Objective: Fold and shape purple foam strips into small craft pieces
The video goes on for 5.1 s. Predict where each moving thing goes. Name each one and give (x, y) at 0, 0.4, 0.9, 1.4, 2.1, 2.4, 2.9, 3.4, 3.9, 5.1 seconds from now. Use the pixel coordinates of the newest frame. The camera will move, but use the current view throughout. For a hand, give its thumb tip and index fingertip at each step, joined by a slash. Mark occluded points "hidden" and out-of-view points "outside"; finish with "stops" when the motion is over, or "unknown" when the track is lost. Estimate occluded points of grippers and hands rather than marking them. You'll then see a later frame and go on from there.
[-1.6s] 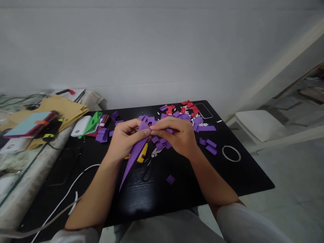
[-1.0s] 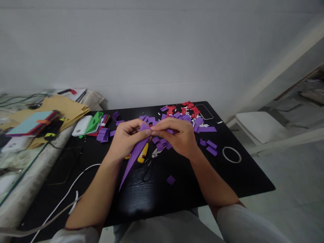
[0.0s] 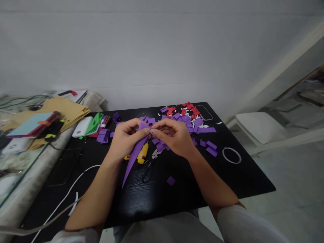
long purple foam strip: (135, 153) (140, 153) (145, 148) (146, 146) (146, 133) (160, 153) (161, 153) (162, 154) (163, 155) (163, 156)
left hand: (151, 129)/(149, 132) (148, 125)/(148, 132) (149, 126)/(148, 129) (158, 136)/(154, 136) (130, 120)/(128, 126) (155, 140)/(148, 146) (154, 137)/(150, 144) (155, 137)/(151, 145) (151, 135)/(154, 130) (151, 135)/(155, 132)
right hand: (150, 133)/(152, 130) (151, 131)/(155, 133) (154, 130)/(158, 131) (163, 116)/(166, 119) (164, 126)/(166, 117) (149, 137)/(150, 125) (150, 134)/(154, 125) (149, 133)/(153, 126) (152, 134)/(154, 126) (150, 137)/(154, 126)

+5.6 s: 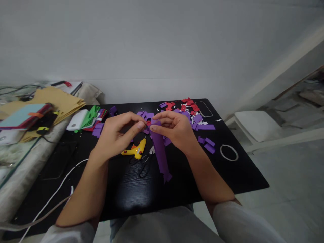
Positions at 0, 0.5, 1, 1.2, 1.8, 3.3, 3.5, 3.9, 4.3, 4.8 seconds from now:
long purple foam strip: (159, 149) (159, 148) (158, 143) (159, 141) (160, 139) (143, 111) (146, 125) (142, 150) (146, 143) (147, 142)
left hand: (145, 124)/(146, 125) (147, 124)/(145, 129) (145, 123)/(144, 126) (146, 122)/(144, 126) (143, 119)/(143, 123) (113, 100)/(113, 107) (120, 106)/(118, 102) (157, 132)/(155, 136) (155, 123)/(152, 125) (152, 120)/(149, 123)
right hand: (148, 131)/(152, 120) (147, 128)/(151, 121) (149, 122)/(150, 120) (151, 119)/(151, 121) (149, 120)/(149, 122) (168, 110)/(170, 112) (163, 118)/(166, 119) (153, 127)/(156, 127) (153, 121)/(157, 120) (151, 123)/(155, 123)

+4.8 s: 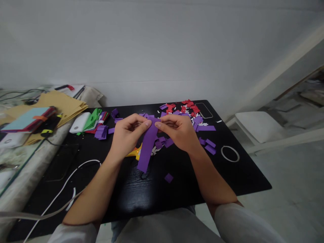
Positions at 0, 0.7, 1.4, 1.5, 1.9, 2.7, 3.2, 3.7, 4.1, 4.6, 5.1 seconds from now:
long purple foam strip: (148, 144) (149, 150) (148, 149) (148, 150) (147, 150) (147, 146) (147, 145) (144, 143) (143, 141) (140, 138) (131, 133)
left hand: (152, 121)/(150, 125) (149, 120)/(148, 122) (155, 124)/(153, 126) (157, 125)/(154, 128) (157, 126)/(157, 129) (156, 127)/(154, 130) (156, 127)/(154, 130) (153, 124)/(151, 128) (148, 122)/(148, 125) (143, 118)/(143, 122) (132, 112)/(130, 116)
right hand: (152, 125)/(155, 125) (152, 125)/(156, 127) (152, 123)/(157, 121) (152, 124)/(156, 122) (153, 120)/(156, 122) (156, 118)/(158, 120) (155, 119)/(158, 120) (155, 118)/(158, 119) (155, 123)/(159, 116) (157, 126)/(159, 114) (164, 118)/(166, 112)

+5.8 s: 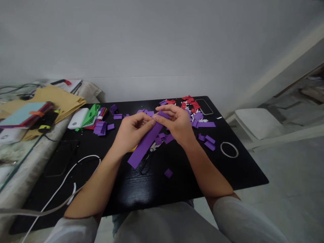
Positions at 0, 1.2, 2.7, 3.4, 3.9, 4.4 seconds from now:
long purple foam strip: (147, 141) (142, 181) (158, 175) (156, 202) stops
small purple foam piece: (169, 173) (168, 172) (188, 152) stops
left hand: (157, 122)/(155, 124) (127, 182)/(125, 187) (150, 180)/(153, 174) (144, 213)/(149, 209) (146, 213)/(151, 208) (143, 215)/(152, 207)
right hand: (152, 116)/(156, 109) (166, 176)/(164, 167) (162, 179)/(158, 176) (164, 211)/(157, 207) stops

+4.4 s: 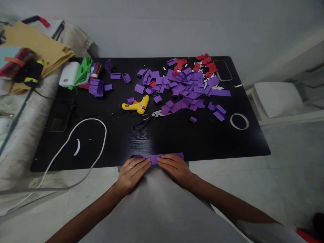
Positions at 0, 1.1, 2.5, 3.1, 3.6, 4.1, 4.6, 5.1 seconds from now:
long purple foam strip: (156, 159) (156, 159) (154, 144) (151, 144) stops
left hand: (144, 169)/(152, 163) (149, 165)/(151, 166) (153, 155)/(153, 142) (139, 154)/(137, 142) (133, 150)/(133, 144) (138, 140)/(138, 141) stops
right hand: (163, 168)/(155, 163) (165, 164)/(161, 162) (155, 160)/(157, 139) (155, 162)/(157, 138) (148, 152)/(145, 144) (143, 141)/(142, 141) (154, 138)/(152, 140) (170, 137)/(170, 138)

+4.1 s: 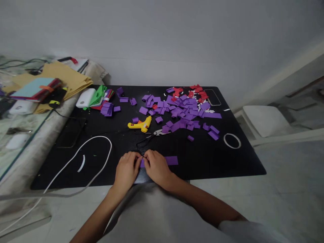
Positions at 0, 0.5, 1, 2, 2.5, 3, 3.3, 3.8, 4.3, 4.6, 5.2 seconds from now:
right hand: (145, 158)/(145, 159) (156, 155)/(154, 157) (171, 155)/(171, 156) (178, 155)/(179, 156) (178, 156)/(178, 156) (178, 156)/(178, 157) (178, 156)/(178, 157) (148, 160)/(149, 162) (157, 156)/(157, 159) (168, 155)/(168, 158) (178, 154)/(178, 157)

